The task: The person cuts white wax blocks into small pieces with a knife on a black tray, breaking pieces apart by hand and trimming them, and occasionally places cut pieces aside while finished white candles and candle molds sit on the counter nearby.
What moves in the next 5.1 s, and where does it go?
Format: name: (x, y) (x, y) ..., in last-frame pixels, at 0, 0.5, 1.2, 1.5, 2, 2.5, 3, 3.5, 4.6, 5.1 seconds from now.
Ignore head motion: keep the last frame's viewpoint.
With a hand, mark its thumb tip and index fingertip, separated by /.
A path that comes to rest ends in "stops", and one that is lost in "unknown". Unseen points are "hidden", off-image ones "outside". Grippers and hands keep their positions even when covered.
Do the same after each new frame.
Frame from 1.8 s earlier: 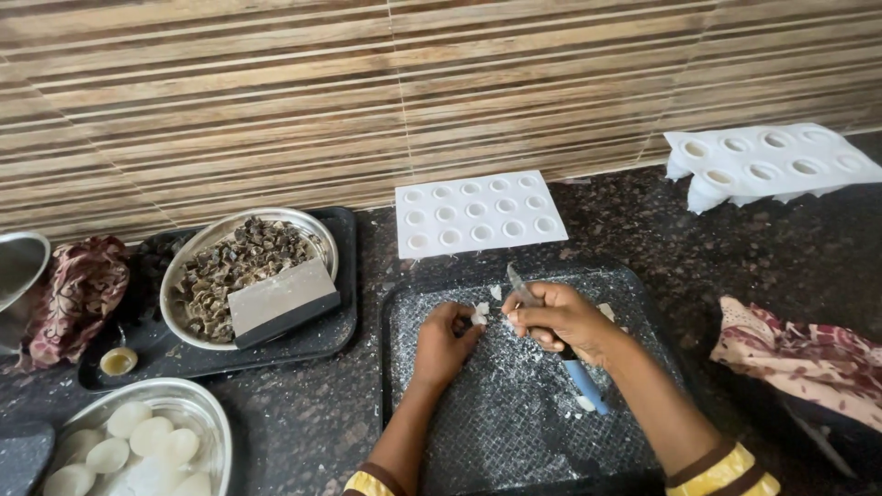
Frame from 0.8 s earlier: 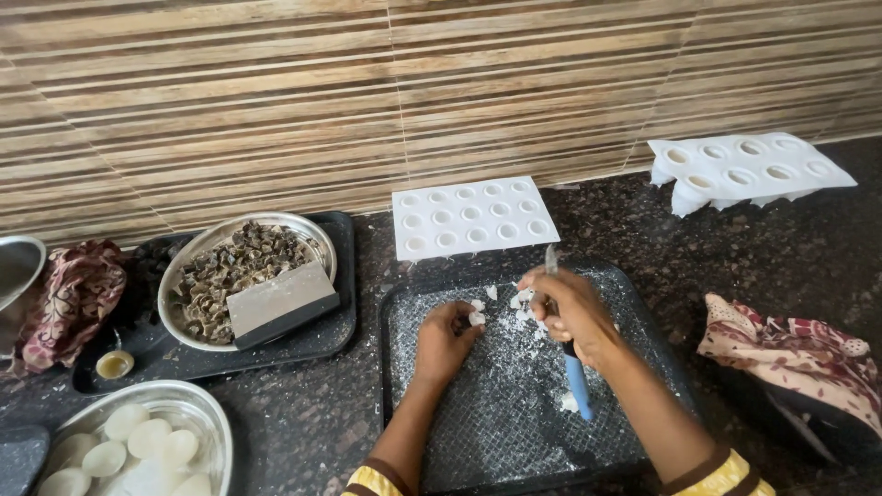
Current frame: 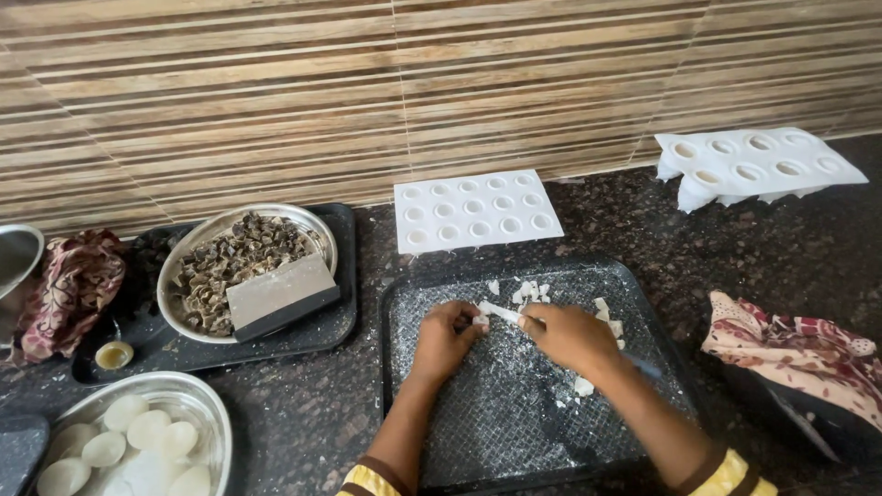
blue-handled knife: (565, 338) (562, 312) (505, 247) (503, 241) (526, 276) (545, 333) (585, 327) (592, 379) (522, 342) (396, 391)
small white wax chunk: (481, 320) (480, 313) (482, 316) (481, 312) (477, 313) (479, 308) (512, 316) (543, 327) hidden hidden
left hand: (484, 328)/(476, 316) (482, 325)/(476, 319) (485, 327)/(476, 315) (481, 323)/(475, 313) (478, 323)/(472, 315) (471, 314)/(474, 301) (495, 319)/(504, 309) (517, 372)/(519, 356) (460, 379)/(462, 361) (214, 453)/(208, 436)
right hand: (525, 322)/(525, 318) (513, 310)/(530, 325) (495, 295)/(500, 295) (487, 297)/(496, 295) (505, 305)/(511, 303) (512, 322)/(522, 339) (567, 311)/(559, 321) (564, 400)/(568, 397) (496, 326)/(497, 319) (370, 388)/(359, 374)

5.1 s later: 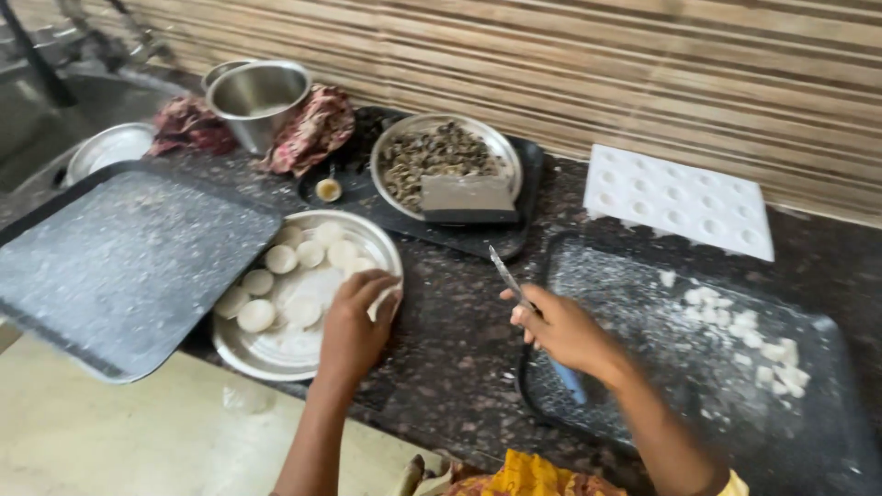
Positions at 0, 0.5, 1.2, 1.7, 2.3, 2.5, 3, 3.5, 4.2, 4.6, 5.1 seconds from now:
blue-handled knife: (537, 325) (519, 327) (523, 329) (506, 324) (784, 340) (803, 329) (660, 331) (668, 343) (719, 399) (762, 399) (747, 387)
round white wax candle: (258, 281) (258, 281) (258, 281) (258, 281) (258, 281) (273, 274) (342, 277) (421, 279) (636, 328) (693, 330) (685, 318)
left hand: (394, 294)/(395, 279) (353, 317)/(353, 293) (360, 279)/(363, 274) (439, 298)/(440, 285) (278, 274)/(270, 282) (287, 279)/(280, 284) (270, 281)/(276, 285) (411, 289)/(408, 262) (627, 349)/(628, 312) (687, 350)/(676, 318) (664, 302)/(684, 317)
right hand: (518, 311)/(508, 296) (489, 310)/(479, 296) (490, 306)/(486, 300) (472, 312)/(468, 307) (738, 317)/(753, 332) (766, 326)/(770, 341) (618, 315)/(627, 312) (628, 316)/(640, 316) (679, 347)/(689, 329) (733, 374)/(728, 355) (725, 365)/(726, 352)

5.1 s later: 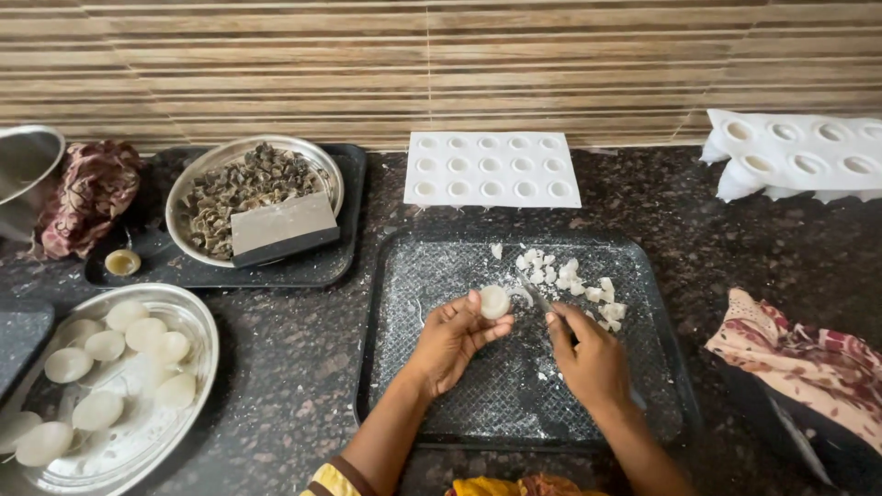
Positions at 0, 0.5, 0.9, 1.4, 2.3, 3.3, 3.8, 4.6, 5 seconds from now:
blue-handled knife: (576, 339) (573, 346) (571, 344) (574, 346) (575, 344) (566, 336) (553, 335) (668, 292) (653, 308)
round white wax candle: (493, 302) (497, 302) (482, 312) (461, 332) (467, 298) (471, 294) (460, 304) (478, 308) (489, 308)
left hand: (473, 292)/(501, 297) (485, 301)/(500, 284) (482, 312)/(488, 293) (464, 325)/(452, 289) (450, 289)/(463, 306) (464, 294)/(478, 289) (481, 303)/(458, 294) (474, 312)/(468, 291) (472, 309)/(461, 287)
right hand: (553, 325)/(556, 311) (546, 325)/(547, 314) (545, 327)/(546, 315) (546, 327)/(549, 317) (545, 327)/(546, 318) (540, 320)/(543, 313) (522, 312)/(527, 311) (664, 279)/(659, 268) (643, 308)/(642, 296)

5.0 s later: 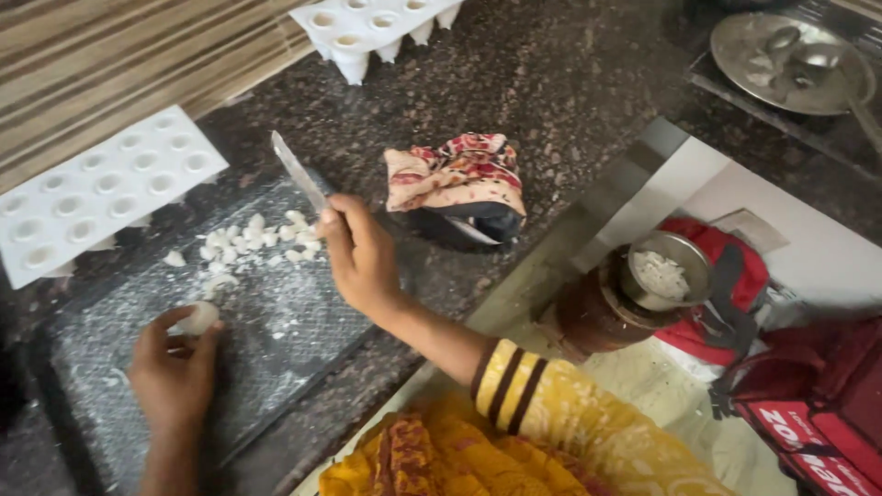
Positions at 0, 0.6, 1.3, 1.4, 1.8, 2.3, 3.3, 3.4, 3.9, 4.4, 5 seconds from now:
blue-handled knife: (336, 216) (279, 258) (292, 265) (282, 266) (237, 268) (180, 257) (227, 285) (246, 283) (311, 327) (306, 295) (206, 272)
left hand: (219, 326)/(190, 314) (213, 342)/(195, 324) (220, 342)/(202, 319) (215, 344)/(199, 319) (203, 344)/(191, 311) (206, 342)/(192, 313) (199, 342)/(199, 329) (205, 341)/(196, 323) (211, 339)/(194, 311) (213, 340)/(196, 308) (198, 333)/(194, 316)
right hand: (325, 221)/(323, 212) (258, 257)/(252, 241) (259, 292)/(270, 297) (256, 291)/(264, 298) (219, 296)/(236, 292) (201, 303)/(213, 294) (214, 324)/(222, 317) (202, 320)/(218, 318) (268, 338)/(276, 334) (263, 311)/(281, 309) (236, 306)/(242, 295)

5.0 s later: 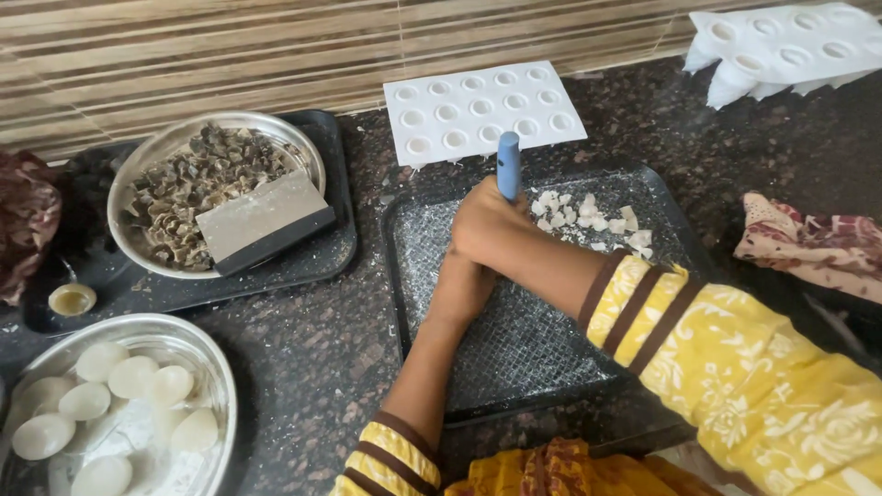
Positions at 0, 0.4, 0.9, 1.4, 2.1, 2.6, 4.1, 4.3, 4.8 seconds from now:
blue-handled knife: (506, 207) (524, 213) (588, 268) (616, 285) (591, 222) (574, 208) (586, 204) (601, 247) (624, 277)
round white wax candle: (506, 254) (505, 254) (503, 255) (505, 257) (507, 260) (504, 263) (509, 265) (504, 266) (513, 270)
left hand: (498, 256)/(502, 242) (489, 264)/(494, 262) (502, 271)/(505, 239) (507, 275)/(506, 241) (509, 275)/(510, 240) (508, 278)/(504, 245) (520, 272)/(514, 249) (515, 278)/(511, 253) (541, 291)/(510, 245)
right hand: (515, 247)/(523, 240) (510, 255)/(513, 247) (539, 272)/(546, 272) (568, 281)/(570, 291) (551, 245)/(552, 248) (536, 243)/(538, 242) (551, 243)/(553, 243) (545, 264)/(554, 269) (561, 273)/(566, 284)

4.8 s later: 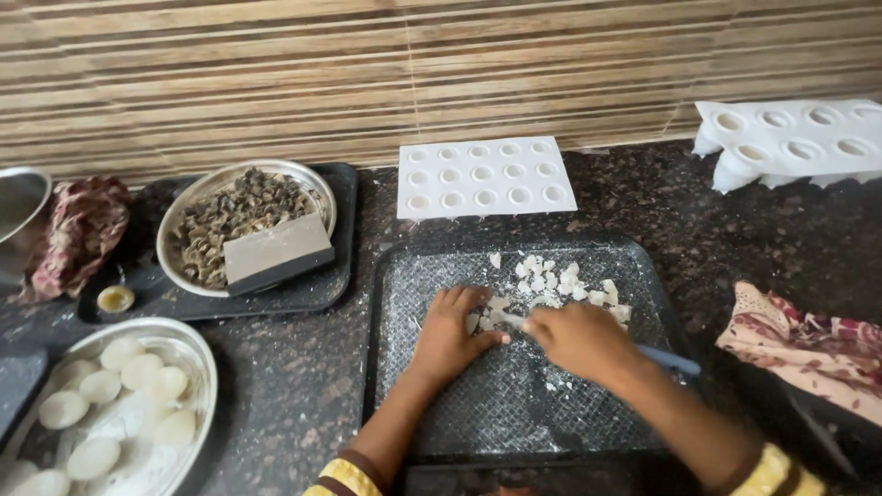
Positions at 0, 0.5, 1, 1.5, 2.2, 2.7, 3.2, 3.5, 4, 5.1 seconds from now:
blue-handled knife: (595, 342) (625, 337) (620, 351) (560, 305) (552, 294) (539, 273) (515, 258) (513, 261) (542, 272) (574, 336)
round white wax candle: (485, 318) (481, 319) (493, 306) (480, 300) (476, 297) (474, 302) (476, 309) (475, 306) (474, 302) (492, 287)
left hand: (507, 343)/(486, 294) (485, 334)/(477, 307) (475, 302)/(479, 293) (478, 309)/(475, 289) (470, 304)/(472, 290) (473, 307)/(472, 292) (472, 308)/(472, 303) (475, 307)/(471, 302) (470, 307)/(472, 292) (479, 303)/(485, 280)
right hand: (533, 328)/(541, 340) (561, 307)/(566, 316) (555, 326)/(566, 336) (503, 303)/(521, 309) (507, 296)/(516, 302) (500, 291)/(510, 295) (480, 292)/(491, 286) (478, 299)/(490, 293) (505, 298)/(513, 298) (544, 310)/(543, 307)

